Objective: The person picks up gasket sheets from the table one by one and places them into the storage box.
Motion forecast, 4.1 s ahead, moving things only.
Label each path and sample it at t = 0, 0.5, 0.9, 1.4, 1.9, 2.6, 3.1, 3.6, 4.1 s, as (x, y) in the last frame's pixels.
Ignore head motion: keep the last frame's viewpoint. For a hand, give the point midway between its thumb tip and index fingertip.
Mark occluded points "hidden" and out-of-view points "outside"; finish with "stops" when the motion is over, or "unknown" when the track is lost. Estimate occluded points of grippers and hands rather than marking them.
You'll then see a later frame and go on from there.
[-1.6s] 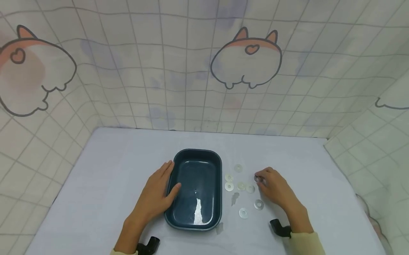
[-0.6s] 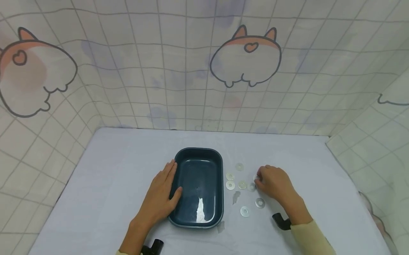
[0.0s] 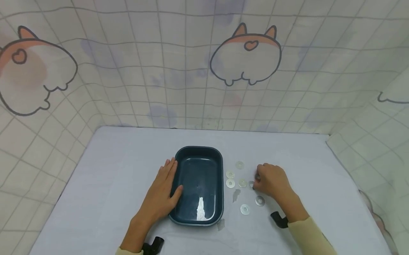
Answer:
silver metal washer: (257, 177) (252, 176) (246, 174) (238, 171) (226, 171) (209, 176) (194, 170) stops
right hand: (255, 178) (250, 176) (243, 174) (236, 171) (225, 170) (212, 174) (208, 170) (224, 169) (245, 181)

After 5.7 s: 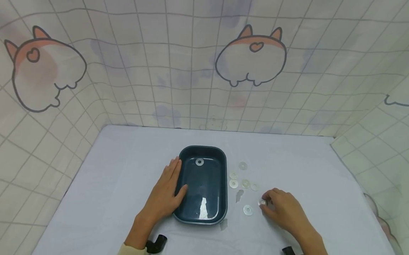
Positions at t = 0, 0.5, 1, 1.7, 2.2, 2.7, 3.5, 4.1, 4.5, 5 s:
silver metal washer: (263, 203) (262, 202) (263, 202) (263, 203) (261, 203) (258, 196) (251, 187) (244, 182) (238, 179) (228, 177)
right hand: (260, 201) (259, 201) (261, 203) (260, 201) (259, 201) (256, 195) (247, 186) (242, 182) (236, 178) (226, 176)

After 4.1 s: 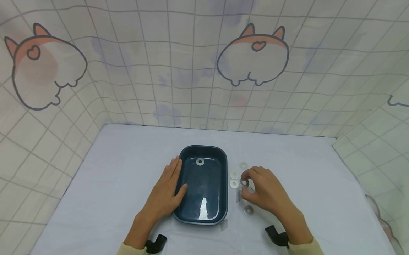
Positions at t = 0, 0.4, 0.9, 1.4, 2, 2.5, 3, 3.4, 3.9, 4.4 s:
silver metal washer: (245, 182) (239, 179) (229, 177) (222, 174) (216, 174) (206, 179) stops
right hand: (242, 182) (237, 178) (227, 176) (220, 173) (214, 174) (206, 170) (222, 172) (230, 179) (240, 189) (247, 207)

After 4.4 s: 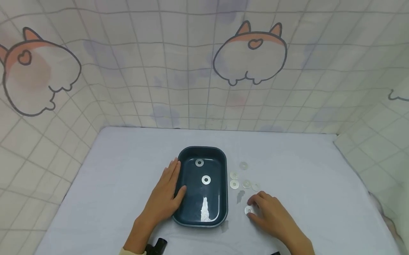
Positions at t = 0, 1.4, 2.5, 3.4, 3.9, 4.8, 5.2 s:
silver metal washer: (249, 210) (250, 211) (251, 211) (248, 209) (245, 203) (245, 189) (239, 184)
right hand: (247, 207) (249, 209) (249, 211) (247, 206) (244, 201) (241, 188) (236, 182)

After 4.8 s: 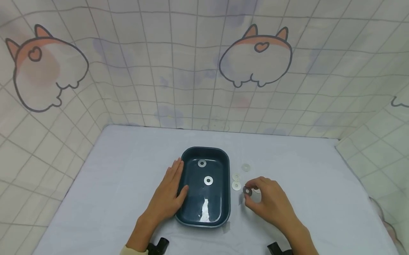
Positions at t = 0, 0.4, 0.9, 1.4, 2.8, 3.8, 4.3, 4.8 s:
silver metal washer: (247, 191) (242, 184) (234, 180) (227, 177) (213, 187) stops
right hand: (244, 189) (239, 183) (231, 178) (225, 176) (212, 175) (240, 175) (250, 181) (253, 185)

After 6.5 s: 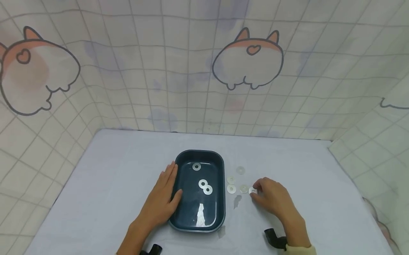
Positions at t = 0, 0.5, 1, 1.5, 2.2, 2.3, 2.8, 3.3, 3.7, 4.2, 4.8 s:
silver metal washer: (253, 191) (252, 191) (253, 192) (253, 190) (247, 188) (246, 188) (243, 187) (237, 184) (233, 183) (228, 183) (221, 181)
right hand: (251, 190) (251, 191) (251, 192) (250, 188) (244, 186) (242, 186) (239, 185) (235, 183) (232, 182) (226, 182) (220, 179)

